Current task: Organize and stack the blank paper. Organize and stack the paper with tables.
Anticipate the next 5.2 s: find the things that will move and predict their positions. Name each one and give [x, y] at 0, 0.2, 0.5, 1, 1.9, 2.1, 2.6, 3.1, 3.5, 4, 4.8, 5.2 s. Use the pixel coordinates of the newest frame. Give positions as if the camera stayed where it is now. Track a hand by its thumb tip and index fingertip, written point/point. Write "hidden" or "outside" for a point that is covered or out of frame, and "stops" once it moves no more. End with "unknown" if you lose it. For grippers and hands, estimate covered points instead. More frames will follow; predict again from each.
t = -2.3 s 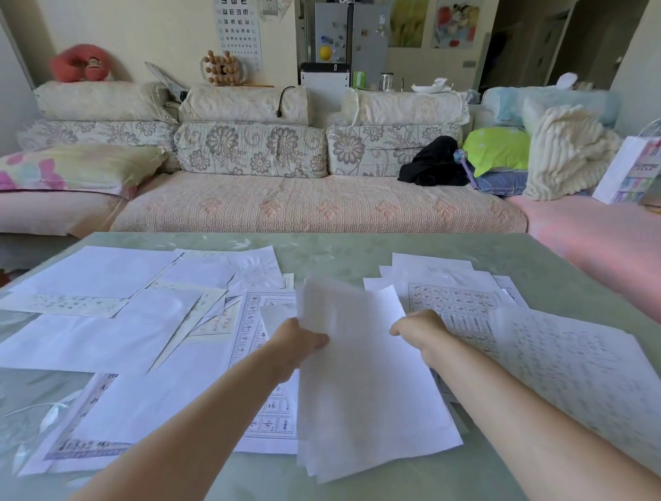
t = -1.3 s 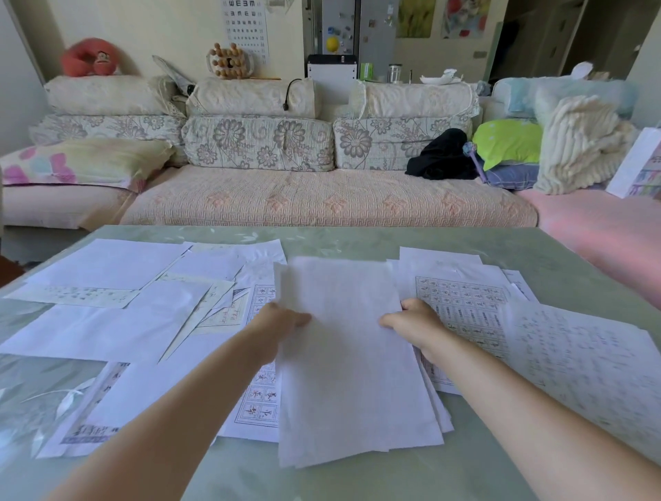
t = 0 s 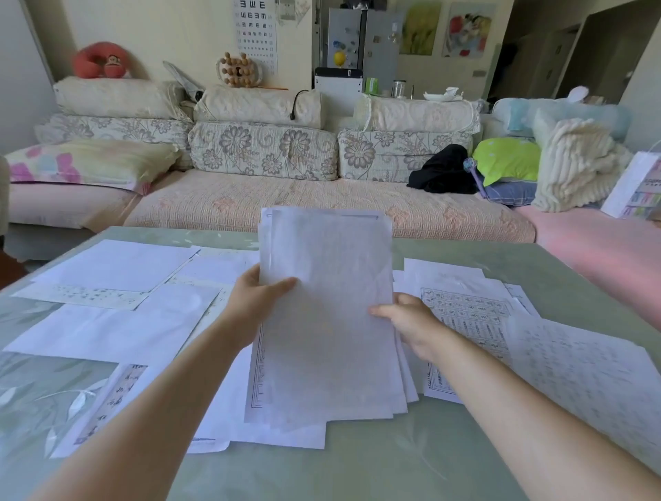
stack of blank white paper: [326, 315] [333, 275] [344, 287] [337, 290] [355, 282] [397, 307] [560, 379] [570, 400] [584, 378] stops
papers with black printed tables: [467, 325] [467, 325] [467, 325] [467, 325] [467, 325] [467, 325] [467, 325] [467, 325] [467, 325] [455, 346] [455, 352] [461, 348]
left hand: [296, 281]/[290, 270] [292, 246]/[287, 238] [311, 235]/[292, 233] [279, 188]/[277, 221] [313, 277]/[309, 254] [352, 297]/[353, 279] [521, 344]/[516, 337] [552, 368]/[517, 329] [436, 331]/[421, 314] [421, 312]/[409, 310] [434, 309]/[401, 280] [417, 278]/[407, 260]
right hand: [367, 312]/[369, 308] [379, 282]/[380, 271] [391, 276]/[392, 270] [390, 286]/[389, 262] [411, 301]/[404, 278] [456, 311]/[447, 293] [660, 385]/[653, 372] outside [507, 348]/[495, 326] [447, 348]/[444, 321] [441, 314]/[439, 267] [431, 288]/[436, 281]

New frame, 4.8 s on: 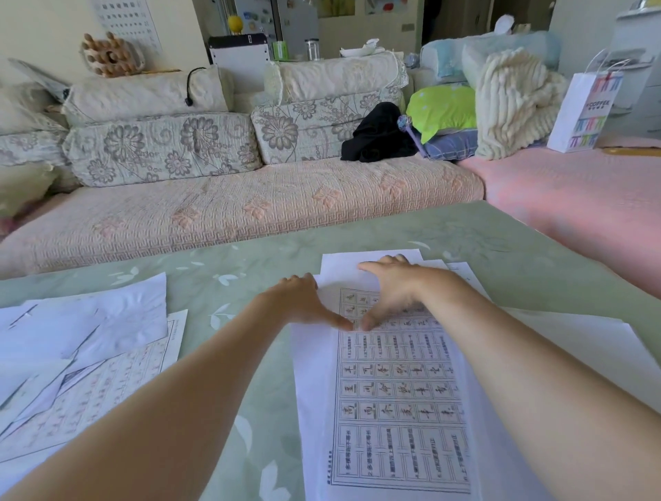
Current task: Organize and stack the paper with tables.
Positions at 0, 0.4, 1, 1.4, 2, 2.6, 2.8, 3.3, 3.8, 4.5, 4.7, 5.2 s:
papers with black printed tables: [393, 377] [394, 377] [319, 392] [229, 450] [148, 464] [271, 408] [285, 393] stops
papers with red-character tables: outside outside outside outside outside outside outside outside outside [56, 456] [74, 438] [73, 410]
left hand: [352, 328]/[313, 290] [324, 288]/[308, 265] [250, 342]/[228, 331] [124, 379]/[129, 363] [14, 375]/[58, 399] [119, 484]/[125, 409] outside/[108, 431] outside outside outside outside/[27, 442] outside/[45, 444]
right hand: [361, 334]/[359, 262] [346, 297]/[352, 286] [281, 290]/[304, 241] [282, 335]/[279, 332] [169, 425]/[194, 390] [245, 406]/[240, 337] outside/[152, 450] outside outside [155, 380]/[140, 358] [155, 387]/[145, 366] [141, 466]/[109, 417]

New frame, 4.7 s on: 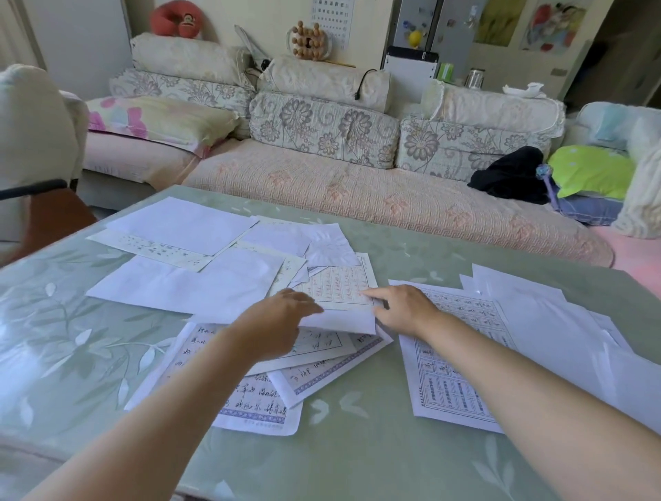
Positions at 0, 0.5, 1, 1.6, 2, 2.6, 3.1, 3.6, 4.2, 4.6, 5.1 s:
papers with black printed tables: [460, 349] [460, 349] [460, 349] [460, 349] [460, 349] [474, 369] hidden hidden hidden hidden hidden
papers with red-character tables: [325, 315] [333, 298] [337, 296] [389, 295] [436, 330] [471, 357] [455, 361] [497, 263] [522, 307] [631, 390] outside
left hand: [292, 322]/[323, 304] [293, 311]/[323, 310] [305, 297]/[308, 298] [362, 256]/[355, 253] [399, 307]/[389, 287] [425, 332]/[404, 311] [420, 333]/[393, 298] [450, 263]/[442, 252] [451, 284]/[453, 266] [534, 333]/[529, 322] outside/[638, 383]
right hand: [378, 306]/[364, 290] [378, 348]/[352, 312] [365, 309]/[375, 272] [434, 274]/[433, 280] [474, 334]/[468, 309] [507, 338]/[514, 341] [488, 349]/[487, 334] [535, 289]/[543, 262] [561, 326]/[560, 299] outside outside

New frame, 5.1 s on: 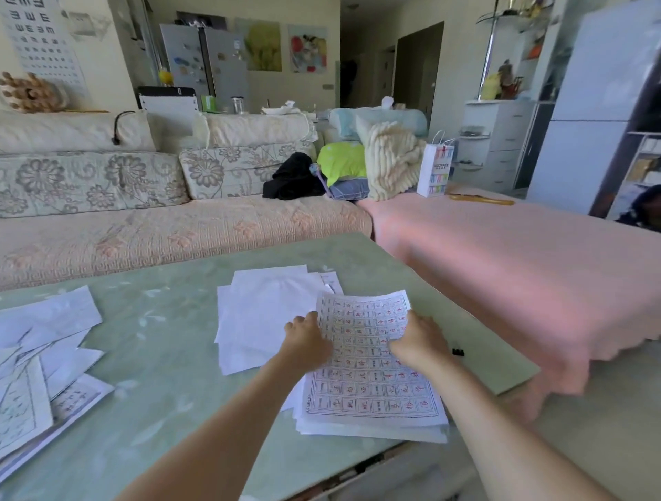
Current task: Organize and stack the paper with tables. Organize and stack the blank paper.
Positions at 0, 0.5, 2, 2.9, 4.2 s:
stack of creased blank paper: [271, 315] [271, 315] [211, 317] [238, 364] [288, 340]
left hand: [323, 342]/[315, 320] [287, 327]/[276, 305] [170, 342]/[164, 330] [190, 340]/[199, 336] [262, 292]/[257, 301]
right hand: [392, 345]/[404, 325] [338, 322]/[347, 303] [254, 307]/[279, 283] [245, 323]/[266, 312] [316, 308]/[318, 297]

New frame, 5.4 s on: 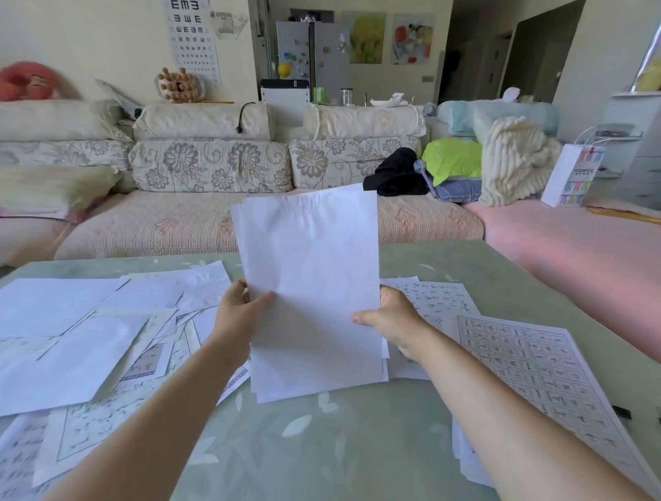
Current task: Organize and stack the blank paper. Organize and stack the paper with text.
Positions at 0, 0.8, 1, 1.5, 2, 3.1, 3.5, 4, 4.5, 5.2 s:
stack of creased blank paper: [313, 294] [304, 290] [314, 293] [437, 344] [505, 399] [537, 365] stops
papers with green handwriting: [434, 310] [434, 310] [434, 310] [434, 310] [434, 310] [403, 343] [402, 348] [396, 347] [374, 349] [289, 339]
left hand: [273, 298]/[269, 290] [255, 309]/[250, 294] [258, 307]/[261, 291] [393, 318]/[391, 314] [471, 371]/[452, 353] [371, 290]/[350, 274] [357, 282]/[353, 275] [360, 282]/[347, 281] [331, 275]/[338, 293] [230, 277]/[234, 281]
right hand: [354, 319]/[351, 300] [341, 307]/[340, 287] [360, 304]/[352, 288] [509, 341]/[502, 309] [604, 399]/[594, 387] [421, 290]/[417, 268] [417, 288]/[411, 281] [400, 275]/[393, 267] [342, 270]/[336, 275] [307, 296]/[310, 297]

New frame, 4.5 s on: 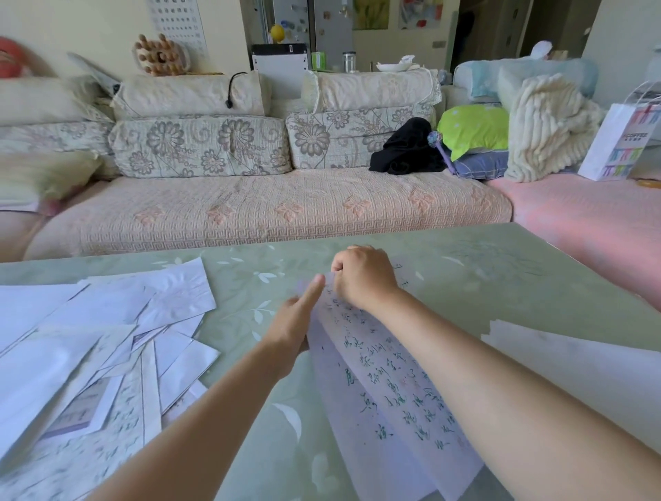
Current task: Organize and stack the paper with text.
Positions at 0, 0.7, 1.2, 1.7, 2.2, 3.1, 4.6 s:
papers with green handwriting: [387, 377] [201, 428] outside hidden hidden hidden [341, 456]
stack of faintly written paper: hidden hidden hidden hidden hidden outside [343, 303]
left hand: [326, 282]/[338, 304] [174, 296]/[183, 300] [106, 296]/[109, 291] [178, 333]/[165, 314] [386, 356]/[385, 337] [553, 423]/[538, 416] [281, 313]/[255, 276]
right hand: [342, 272]/[335, 278] [292, 315]/[298, 313] [289, 294]/[292, 301] [324, 340]/[317, 320] [539, 356]/[548, 324] outside [417, 329]/[411, 293]

